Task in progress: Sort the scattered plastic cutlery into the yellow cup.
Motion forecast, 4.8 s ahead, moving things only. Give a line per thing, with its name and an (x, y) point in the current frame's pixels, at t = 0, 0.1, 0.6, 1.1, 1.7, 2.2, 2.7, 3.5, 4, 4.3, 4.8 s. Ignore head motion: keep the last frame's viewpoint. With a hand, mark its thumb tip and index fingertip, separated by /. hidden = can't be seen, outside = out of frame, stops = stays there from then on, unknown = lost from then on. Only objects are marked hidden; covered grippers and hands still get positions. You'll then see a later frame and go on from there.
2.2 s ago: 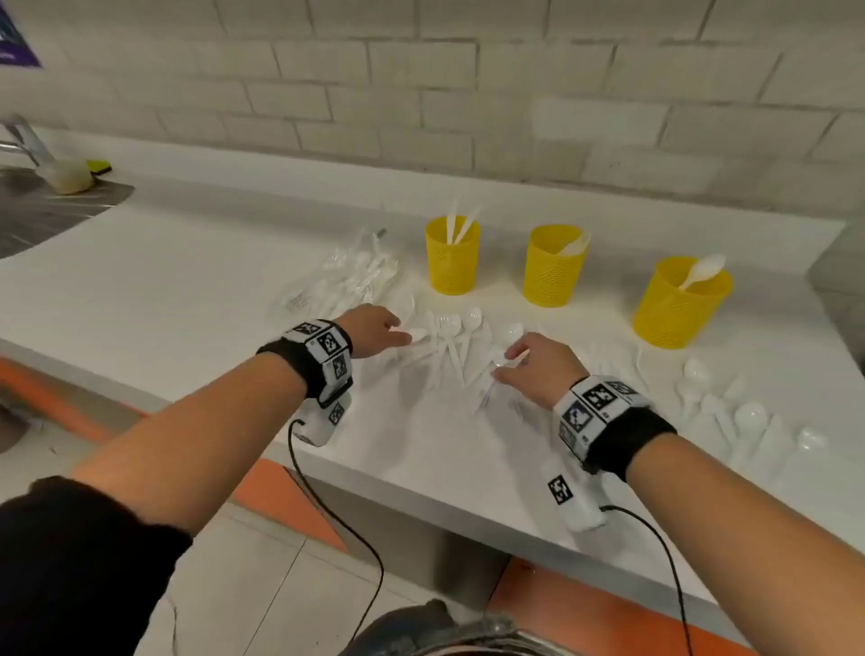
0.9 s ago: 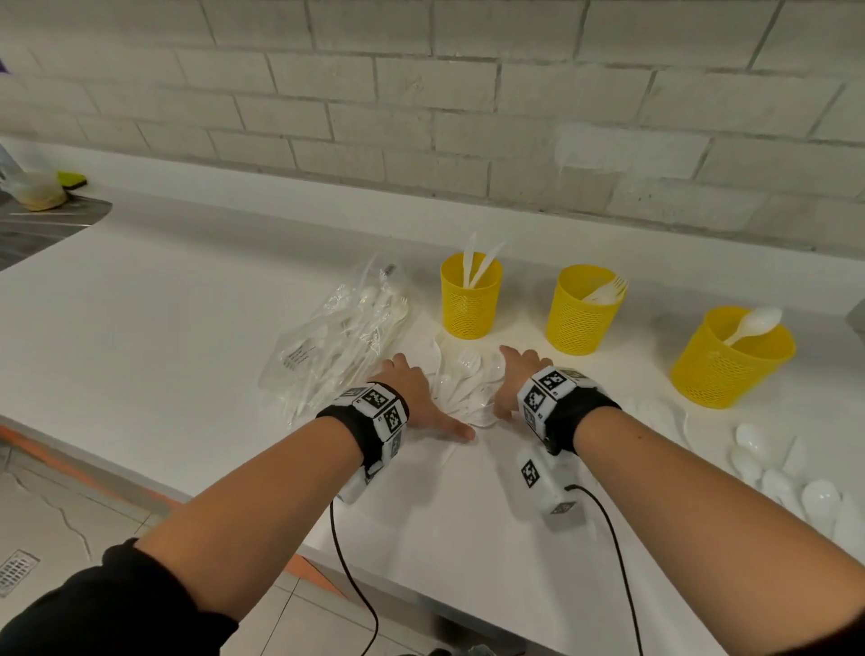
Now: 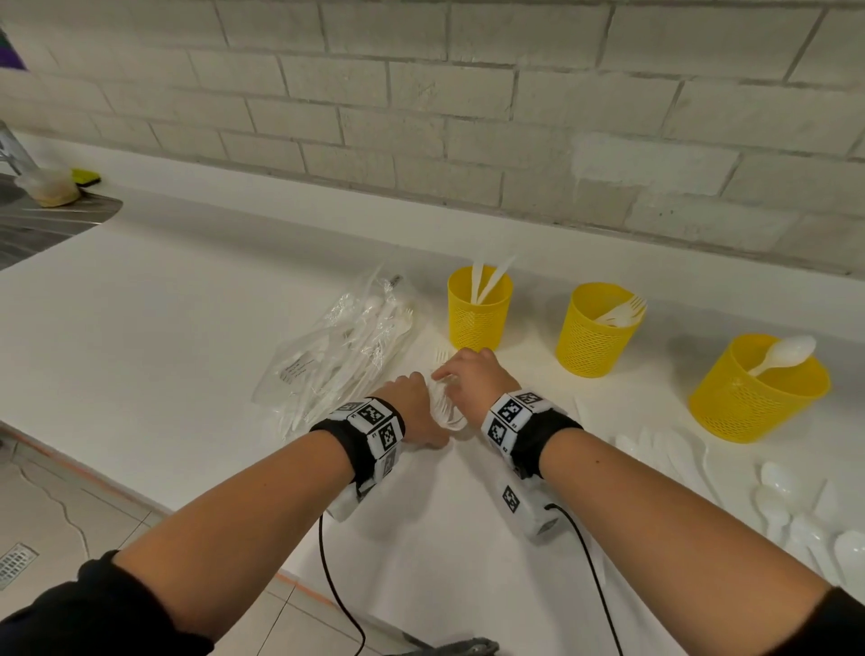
bunch of white plastic cutlery: (445, 399) (445, 406) (449, 402) (465, 403) (483, 318) (470, 331) (472, 323) (456, 308) (432, 288) (434, 285) (442, 283)
few white plastic knives: hidden hidden hidden hidden hidden hidden hidden (508, 292) (514, 251) (489, 281) hidden
left hand: (445, 438)/(417, 393) (443, 439)/(416, 397) (428, 434)/(420, 407) (459, 426)/(437, 399) (510, 353)/(496, 307) (498, 348)/(493, 357) (506, 332)/(513, 335) (488, 320)/(495, 319) (464, 295)/(475, 292) (467, 292)/(480, 288) (472, 291)/(480, 294)
right hand: (455, 384)/(432, 377) (444, 384)/(427, 381) (456, 391)/(441, 362) (484, 368)/(479, 376) (476, 246)/(476, 265) (500, 269)/(482, 256) (502, 269)/(488, 295) (510, 272)/(496, 284) (536, 224)/(525, 230) (500, 235)/(508, 231) (510, 217)/(504, 226)

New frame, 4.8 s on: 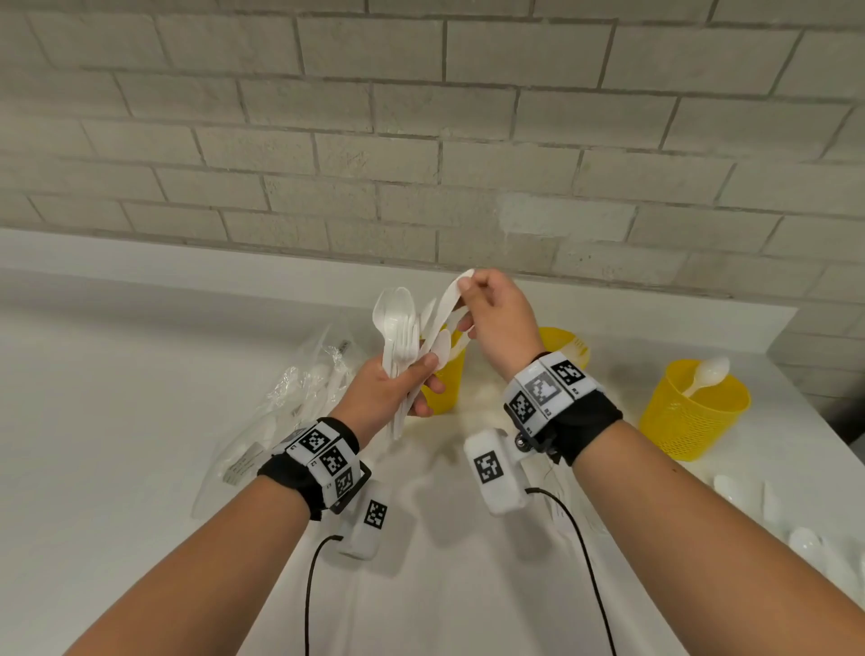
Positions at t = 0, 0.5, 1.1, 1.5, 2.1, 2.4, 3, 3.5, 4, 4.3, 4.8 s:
bunch of white plastic cutlery: (403, 349) (395, 336) (410, 331) (423, 337) (427, 328) (441, 313) (475, 330) (494, 303) (506, 318) (535, 316) (692, 332)
white plastic knife: (443, 311) (470, 319) hidden hidden hidden hidden hidden hidden hidden hidden hidden
few white plastic forks: hidden hidden hidden (451, 343) (518, 322) (477, 328) (513, 339) (604, 289) (554, 353) stops
left hand: (435, 354)/(441, 355) (419, 346)/(417, 344) (429, 352)/(423, 326) (461, 363)/(441, 338) (445, 341)/(437, 338) (449, 351)/(437, 315) (494, 338)/(481, 326) (505, 322)/(495, 312) (512, 336)/(505, 310) (546, 340)/(531, 304) (689, 388)/(672, 363)
right hand: (462, 279)/(458, 287) (495, 283)/(481, 283) (414, 342)/(432, 329) (460, 329)/(445, 331) (531, 288)/(536, 272) (427, 329)/(454, 327) (493, 319)/(495, 343) (607, 266)/(614, 266) (539, 318)/(566, 297) (544, 291)/(560, 274) (675, 315)/(696, 306)

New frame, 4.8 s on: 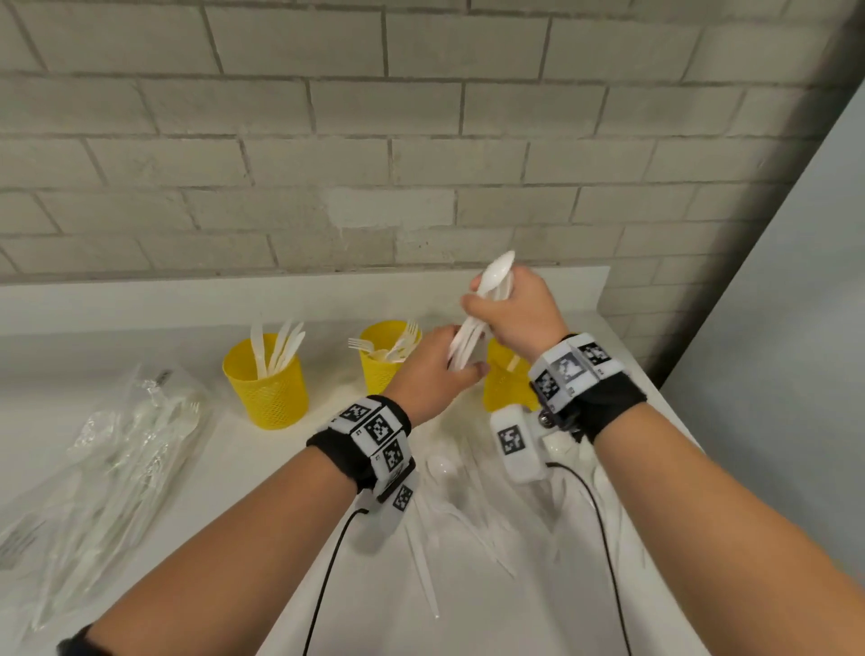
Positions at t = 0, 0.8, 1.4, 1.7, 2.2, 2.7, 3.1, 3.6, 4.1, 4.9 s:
bunch of white plastic cutlery: (481, 311) (522, 342) (522, 342) (522, 342) (522, 342) (522, 342) (522, 342) (522, 342) (522, 342) hidden
bunch of white plastic cutlery: (453, 507) (453, 507) (436, 490) (412, 490) (424, 459) (414, 451) (418, 449) (419, 423) (392, 370) (340, 372)
left hand: (488, 362)/(476, 341) (512, 372)/(493, 346) (451, 510)/(379, 492) (419, 462)/(403, 487) (468, 524)/(407, 453) (428, 496)/(389, 450) (419, 501)/(405, 457) (416, 458)/(402, 432) (423, 379)/(434, 373) (346, 379)/(358, 363)
right hand: (463, 298)/(473, 288) (539, 329)/(558, 315) (476, 523)/(485, 471) (446, 513)/(435, 489) (472, 467)/(432, 414) (441, 468)/(437, 455) (435, 479)/(430, 448) (434, 447)/(443, 402) (414, 352)/(419, 346) (367, 336)/(363, 330)

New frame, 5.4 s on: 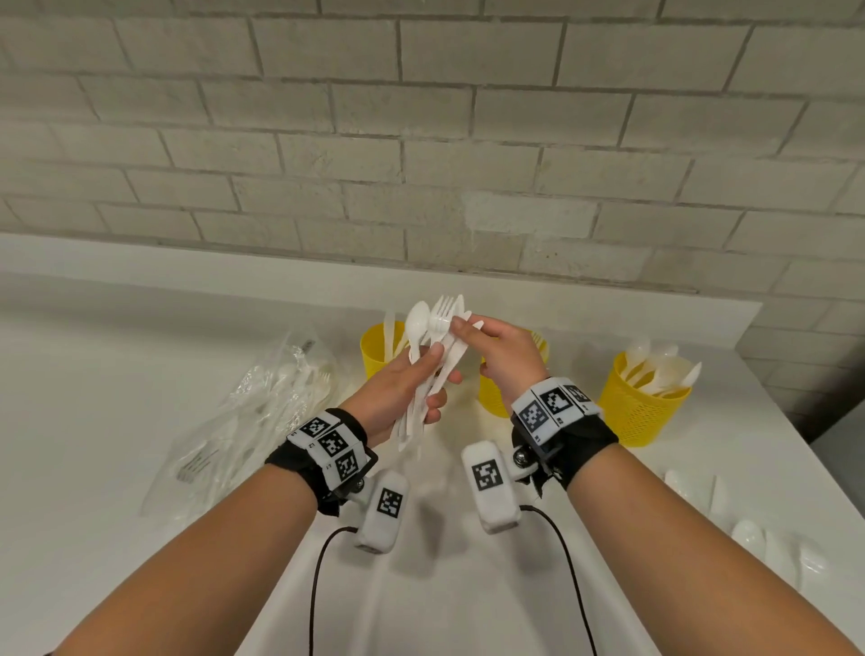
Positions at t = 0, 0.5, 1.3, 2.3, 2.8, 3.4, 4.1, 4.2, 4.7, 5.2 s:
bunch of white plastic cutlery: (430, 354) (398, 345) (365, 307) (448, 327) (465, 307) (495, 315) (663, 368) (663, 368) hidden hidden
bunch of white plastic cutlery: (746, 530) (746, 530) (746, 530) (746, 530) (746, 530) (746, 530) (746, 530) (746, 530) (708, 547) (701, 508)
few white plastic knives: (453, 354) (428, 351) (405, 333) (405, 333) (405, 333) (405, 333) (405, 333) (405, 333) hidden hidden
few white plastic forks: hidden hidden (373, 291) (469, 330) (558, 280) (525, 348) (525, 348) (525, 348) hidden hidden
left hand: (442, 343)/(460, 350) (418, 329)/(418, 344) (371, 305)/(374, 319) (462, 315)/(483, 317) (488, 311)/(494, 309) (505, 318)/(504, 320) (648, 446)/(634, 455) (667, 478)/(643, 483) (742, 555)/(653, 505) (764, 578)/(685, 542)
right hand: (457, 320)/(449, 329) (429, 325)/(412, 332) (401, 274)/(405, 275) (453, 345)/(466, 373) (556, 269)/(546, 279) (550, 282)/(542, 282) (682, 332)/(682, 314) (689, 341)/(699, 319) (787, 583)/(799, 558) (806, 536)/(772, 518)

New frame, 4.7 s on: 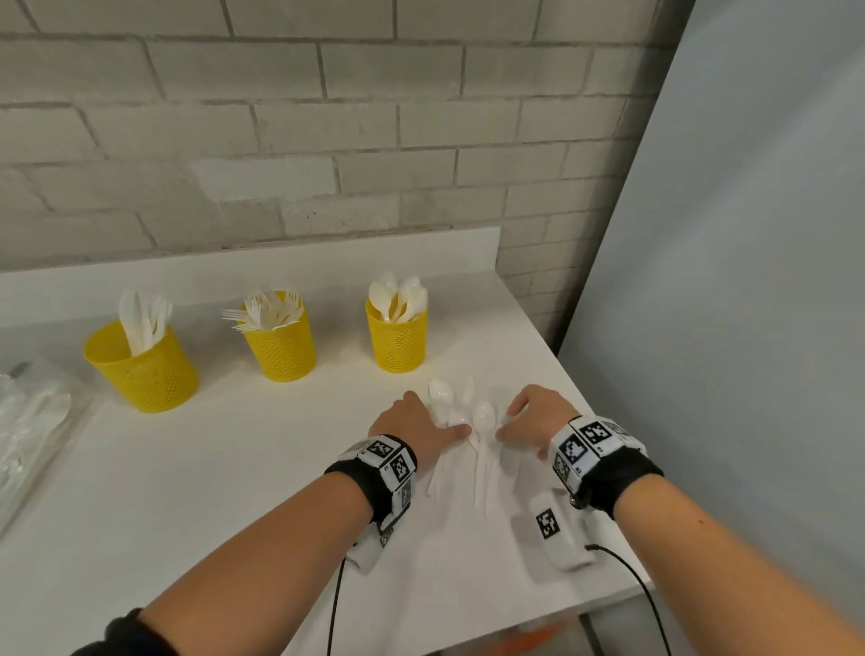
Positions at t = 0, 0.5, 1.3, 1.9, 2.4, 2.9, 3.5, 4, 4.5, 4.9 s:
bunch of white plastic cutlery: (470, 433) (466, 405) (458, 405) (434, 385) (352, 342) (252, 326) (138, 268) outside outside outside
white plastic knife: hidden hidden hidden hidden hidden (348, 251) (217, 319) (170, 303) (123, 285) (95, 264)
left hand: (472, 429)/(419, 415) (483, 439)/(442, 435) (447, 435)/(426, 402) (415, 412)/(409, 397) (379, 354)/(380, 350) (289, 327)/(297, 342) (181, 268)/(200, 289) (36, 255)/(70, 274) (22, 288)/(58, 302) (17, 294)/(53, 311)
right hand: (499, 437)/(509, 416) (512, 398)/(496, 393) (469, 413)/(468, 413) (472, 372)/(458, 347) (378, 304)/(377, 283) (379, 211)/(371, 213) (181, 350)/(197, 331) (166, 347)/(168, 331) (90, 310)/(124, 270) (78, 216)/(65, 235)

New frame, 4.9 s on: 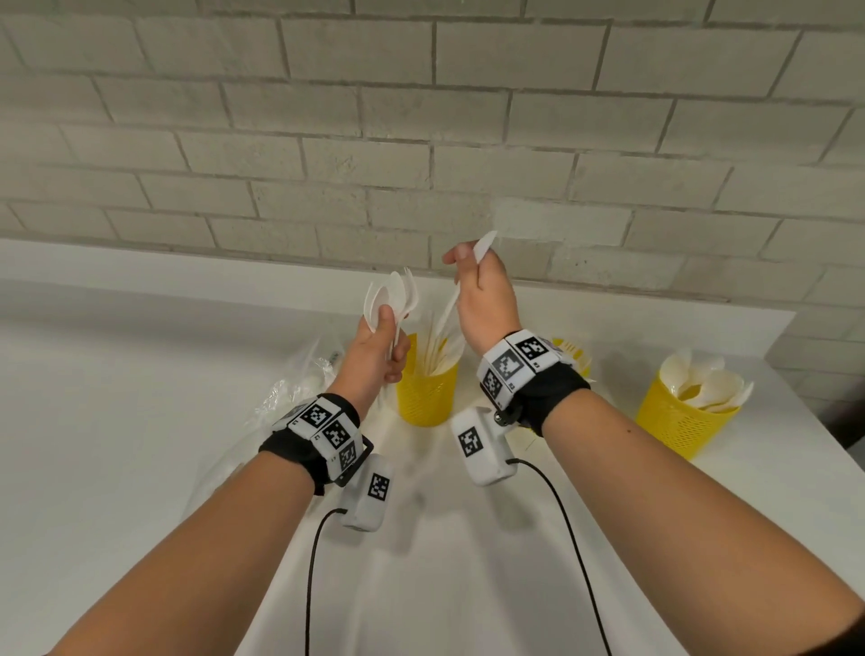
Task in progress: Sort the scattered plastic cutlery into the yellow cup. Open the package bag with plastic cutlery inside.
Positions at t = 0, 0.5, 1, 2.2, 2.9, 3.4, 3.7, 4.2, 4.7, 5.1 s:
clear plastic bag of cutlery: (277, 406) (277, 406) (277, 406) (277, 406) (277, 406) (277, 406) (277, 406) (277, 406) (278, 496) outside
bunch of white plastic cutlery: (389, 306) (406, 311) (432, 328) (493, 329) (586, 308) (773, 335) (717, 372) (700, 375) stops
white plastic fork: hidden (433, 300) (511, 273) (612, 298) hidden hidden hidden hidden hidden hidden
left hand: (390, 303)/(400, 322) (405, 303)/(424, 332) (434, 323)/(445, 349) (498, 358)/(507, 341) (590, 333)/(595, 316) (705, 419)/(675, 384) (706, 413)/(676, 394) (639, 414)/(631, 397) (246, 476)/(251, 454) (262, 499)/(293, 499)
right hand: (464, 247)/(445, 261) (423, 293)/(417, 305) (464, 260)/(475, 260) (625, 268)/(600, 263) (564, 311)/(584, 311) (776, 286)/(786, 301) (726, 345)/(732, 360) (677, 393)/(671, 388) (365, 526)/(360, 509) (242, 595)/(280, 517)

